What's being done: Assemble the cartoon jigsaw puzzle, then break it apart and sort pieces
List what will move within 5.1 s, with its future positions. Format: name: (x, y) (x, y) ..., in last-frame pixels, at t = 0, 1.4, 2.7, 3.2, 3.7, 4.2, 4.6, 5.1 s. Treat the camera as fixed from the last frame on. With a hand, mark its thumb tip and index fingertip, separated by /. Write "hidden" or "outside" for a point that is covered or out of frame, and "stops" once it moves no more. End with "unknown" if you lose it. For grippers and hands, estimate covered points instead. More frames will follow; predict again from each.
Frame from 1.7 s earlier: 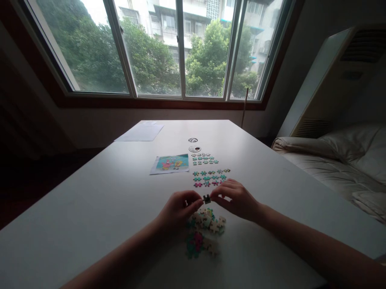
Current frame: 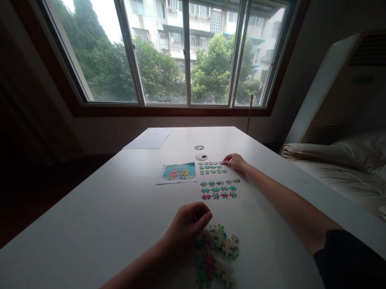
green puzzle piece: hidden (218, 222) (239, 177) (237, 179) (231, 164) (228, 163) (228, 163) (232, 164)
teal edge puzzle piece: hidden hidden hidden hidden hidden hidden (218, 226) (215, 206)
left hand: (211, 215)/(209, 222) (214, 220)/(212, 227) (210, 219)/(212, 225) (219, 239)/(225, 232) (220, 241)/(222, 234) (215, 231)/(219, 234) (213, 223)/(215, 229) (212, 204)/(211, 211)
right hand: (223, 163)/(224, 163) (222, 224)/(223, 222) (242, 183)/(241, 177) (241, 184)/(241, 178) (234, 169)/(234, 165) (230, 164)/(231, 162) (229, 163)/(229, 161) (223, 205)/(218, 196)

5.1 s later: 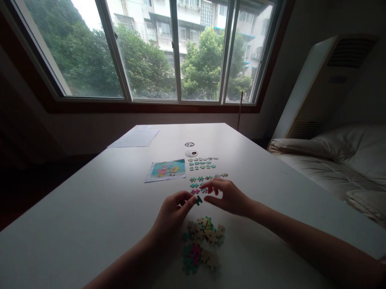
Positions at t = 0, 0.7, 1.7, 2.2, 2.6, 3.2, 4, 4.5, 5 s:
teal edge puzzle piece: (198, 200) (203, 211) (218, 178) (215, 171) (217, 163) (214, 162) stops
left hand: (196, 198)/(195, 204) (202, 204)/(199, 210) (200, 226)/(203, 226) (204, 227)/(203, 222) (203, 225)/(202, 224) (203, 222)/(203, 222) (199, 205)/(196, 213) (200, 208)/(198, 216) (199, 207)/(198, 210)
right hand: (207, 198)/(202, 190) (205, 216)/(201, 205) (221, 185)/(221, 178) (217, 175)/(219, 171) (218, 163)/(219, 161) (215, 162)/(215, 161) (206, 206)/(204, 207) (206, 210)/(206, 212) (206, 206)/(207, 209)

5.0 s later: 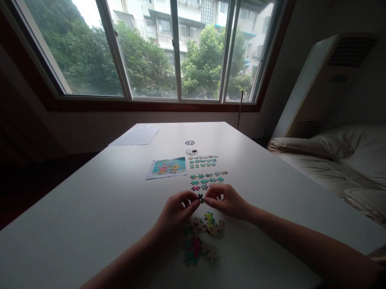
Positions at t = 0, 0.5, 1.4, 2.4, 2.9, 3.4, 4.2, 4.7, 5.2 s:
dark green patterned puzzle piece: (201, 197) (199, 198) (212, 180) (220, 156) stops
turquoise puzzle piece: hidden hidden hidden hidden (191, 212) (192, 214) (194, 217) (197, 213) (200, 209)
left hand: (199, 201)/(199, 204) (198, 201)/(198, 204) (193, 222)/(196, 219) (188, 218)/(187, 218) (188, 212)/(188, 211) (188, 217)/(188, 215) (185, 216)/(189, 216) (194, 214)/(195, 210) (197, 212)/(199, 213)
right hand: (207, 201)/(207, 203) (206, 205)/(201, 192) (215, 187)/(214, 178) (221, 159)/(222, 157) (219, 161)/(218, 158) (210, 199)/(208, 197) (204, 213)/(201, 210) (206, 211)/(202, 210) (206, 210)/(202, 208)

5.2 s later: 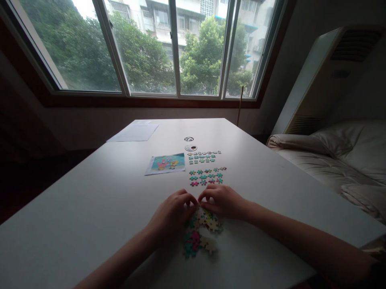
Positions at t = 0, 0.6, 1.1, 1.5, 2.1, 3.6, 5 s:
turquoise puzzle piece: (198, 204) (199, 201) (197, 196) (209, 174) (216, 169) (227, 174) (227, 174)
pink and green puzzle piece: hidden hidden hidden hidden hidden (201, 195) (213, 172)
left hand: (195, 207)/(197, 208) (198, 204)/(197, 203) (193, 201)/(195, 197) (195, 210)/(198, 204) (200, 223)/(203, 216) (195, 199)/(195, 198) (195, 215)/(200, 220)
right hand: (204, 205)/(200, 203) (204, 200)/(203, 200) (205, 197)/(204, 195) (217, 177)/(215, 177) (223, 170)/(222, 170) (210, 194)/(208, 194) (220, 174)/(219, 174)

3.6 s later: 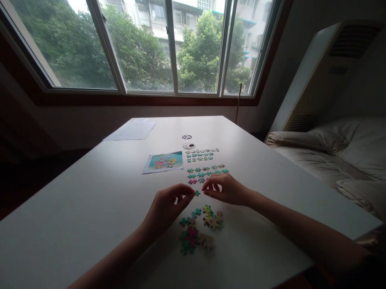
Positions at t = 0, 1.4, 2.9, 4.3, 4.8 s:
pink and green puzzle piece: (197, 193) (210, 169) (227, 176) stops
blue-green puzzle piece: (197, 212) (197, 209) (190, 202) (198, 199) (196, 196)
left hand: (192, 197)/(192, 196) (193, 213)/(197, 217) (187, 204)/(186, 204) (195, 201)/(193, 200) (197, 201)/(196, 200)
right hand: (207, 192)/(206, 192) (217, 171)/(216, 172) (231, 176)/(230, 176) (204, 198)/(204, 199) (202, 200)/(198, 194)

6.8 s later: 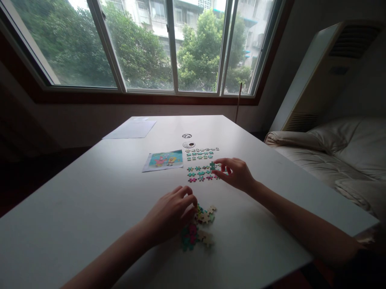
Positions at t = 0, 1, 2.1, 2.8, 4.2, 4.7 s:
blue-green puzzle piece: (213, 166) (216, 151) stops
yellow-green puzzle piece: hidden hidden (194, 211) (194, 198) (196, 193) (210, 167)
left hand: (194, 209)/(196, 210) (189, 213)/(188, 209) (188, 211)/(187, 208) (191, 200)/(191, 203) (196, 192)/(192, 201) (199, 207)/(203, 205)
right hand: (214, 173)/(215, 165) (215, 153)/(217, 151) (200, 219)/(197, 208) (200, 203)/(200, 200) (201, 198)/(196, 190) (215, 173)/(212, 166)

